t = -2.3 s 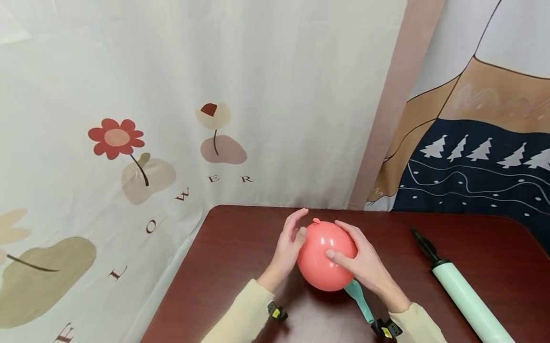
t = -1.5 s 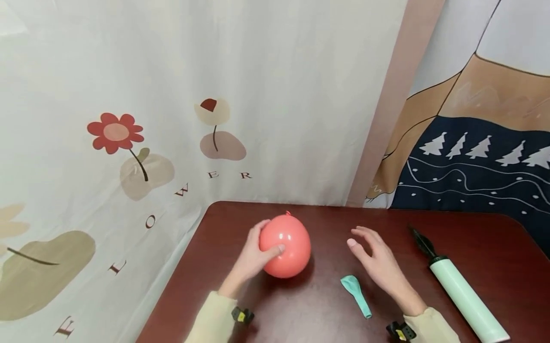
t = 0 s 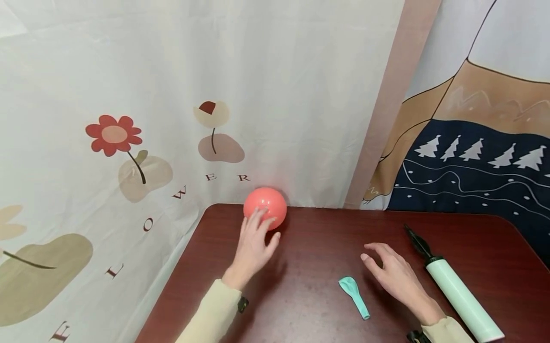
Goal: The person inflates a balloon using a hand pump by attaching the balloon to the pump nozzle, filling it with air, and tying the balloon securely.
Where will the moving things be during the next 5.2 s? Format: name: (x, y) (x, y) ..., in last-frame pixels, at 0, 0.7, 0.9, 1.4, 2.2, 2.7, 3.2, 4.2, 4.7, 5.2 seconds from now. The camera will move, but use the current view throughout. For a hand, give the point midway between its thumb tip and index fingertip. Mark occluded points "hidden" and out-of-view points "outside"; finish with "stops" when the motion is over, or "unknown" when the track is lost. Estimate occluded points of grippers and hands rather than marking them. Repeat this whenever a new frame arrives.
turquoise balloon: (353, 293) (353, 293) (352, 287) (345, 273) (327, 253) (318, 250) (306, 250) (299, 243) stops
mint green and black hand pump: (455, 290) (455, 290) (455, 290) (455, 290) (455, 290) (455, 290) (455, 290) (455, 290) (453, 287) (433, 284)
left hand: (269, 227) (316, 268) (317, 268) (296, 253) (323, 251) (312, 245) (306, 246) (297, 237) (294, 236) (293, 234)
right hand: (356, 252) (355, 307) (358, 305) (340, 268) (326, 254) (330, 258) (357, 260) (434, 265) (445, 286) (422, 280)

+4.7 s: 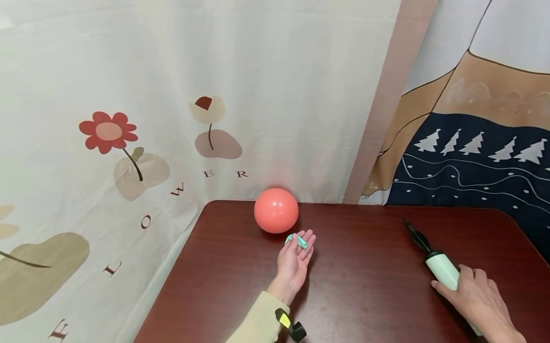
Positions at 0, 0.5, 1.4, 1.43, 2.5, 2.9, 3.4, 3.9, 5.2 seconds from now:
turquoise balloon: (297, 240) (299, 239) (301, 238) (301, 238) (308, 235) (307, 235) (306, 233) (307, 233) (302, 223)
mint green and black hand pump: (452, 282) (433, 280) (378, 296) (377, 297) (369, 295) (366, 296) (363, 293) (363, 293) (355, 288)
left hand: (293, 232) (292, 231) (294, 229) (294, 230) (307, 231) (310, 232) (307, 232) (315, 237) (309, 227)
right hand: (443, 281) (421, 275) (362, 297) (361, 297) (352, 292) (349, 291) (347, 288) (346, 287) (339, 281)

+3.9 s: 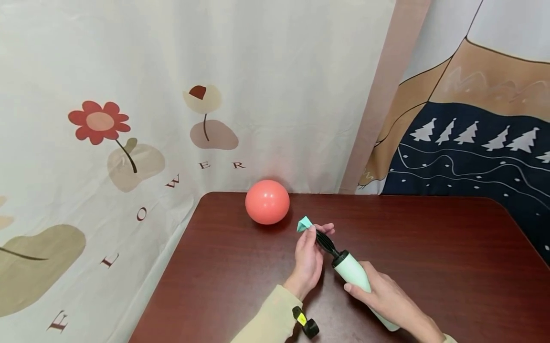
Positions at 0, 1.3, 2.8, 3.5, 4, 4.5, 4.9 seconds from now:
turquoise balloon: (304, 224) (299, 214) (271, 206) (251, 186) (272, 198) (244, 184) (264, 192)
mint green and black hand pump: (360, 281) (353, 277) (333, 280) (335, 278) (329, 270) (337, 280) (328, 269)
left hand: (312, 228) (307, 218) (286, 221) (265, 203) (284, 216) (257, 200) (278, 212)
right hand: (343, 276) (336, 271) (326, 283) (328, 283) (321, 274) (329, 285) (321, 273)

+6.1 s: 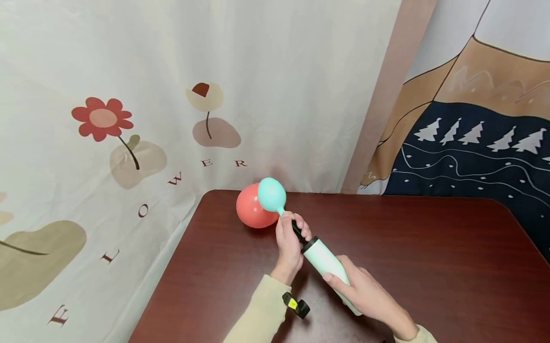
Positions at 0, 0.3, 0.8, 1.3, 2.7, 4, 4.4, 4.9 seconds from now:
turquoise balloon: (272, 194) (258, 190) (254, 188) (262, 188) (248, 190) (255, 192) (267, 199) (247, 191)
mint green and black hand pump: (327, 267) (330, 274) (329, 274) (327, 271) (339, 287) (338, 282) (327, 273) (339, 287)
left hand: (284, 216) (271, 209) (271, 209) (275, 209) (261, 208) (271, 211) (283, 219) (261, 209)
right hand: (320, 272) (324, 278) (322, 276) (321, 274) (334, 290) (330, 281) (321, 272) (330, 293)

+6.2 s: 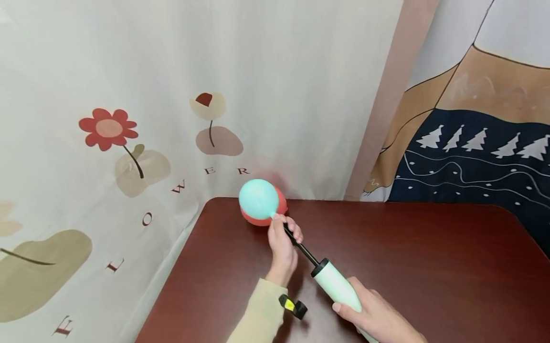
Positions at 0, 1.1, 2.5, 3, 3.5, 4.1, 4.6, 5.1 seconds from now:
turquoise balloon: (259, 199) (251, 196) (278, 205) (250, 193) (260, 200) (262, 200) (257, 199) (271, 198)
mint green and black hand pump: (339, 291) (342, 300) (331, 287) (341, 295) (338, 298) (332, 290) (340, 297) (326, 283)
left hand: (276, 219) (269, 217) (290, 232) (267, 217) (279, 226) (278, 226) (276, 224) (288, 226)
right hand: (329, 295) (335, 305) (322, 290) (334, 301) (331, 302) (326, 295) (332, 300) (320, 286)

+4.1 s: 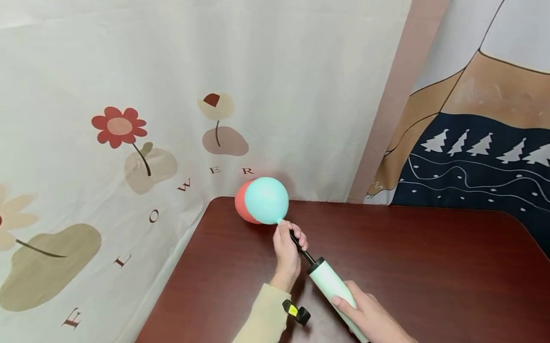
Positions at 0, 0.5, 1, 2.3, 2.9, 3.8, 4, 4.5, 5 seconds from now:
turquoise balloon: (266, 200) (262, 199) (275, 197) (278, 198) (281, 194) (269, 191) (277, 194) (273, 189) (264, 189)
mint green and black hand pump: (334, 291) (342, 298) (329, 283) (335, 290) (337, 293) (343, 304) (338, 294) (337, 291) (339, 295)
left hand: (282, 226) (280, 223) (291, 226) (290, 224) (294, 227) (282, 218) (294, 225) (287, 217) (285, 219)
right hand: (328, 295) (333, 300) (322, 285) (330, 293) (330, 294) (337, 307) (331, 296) stops

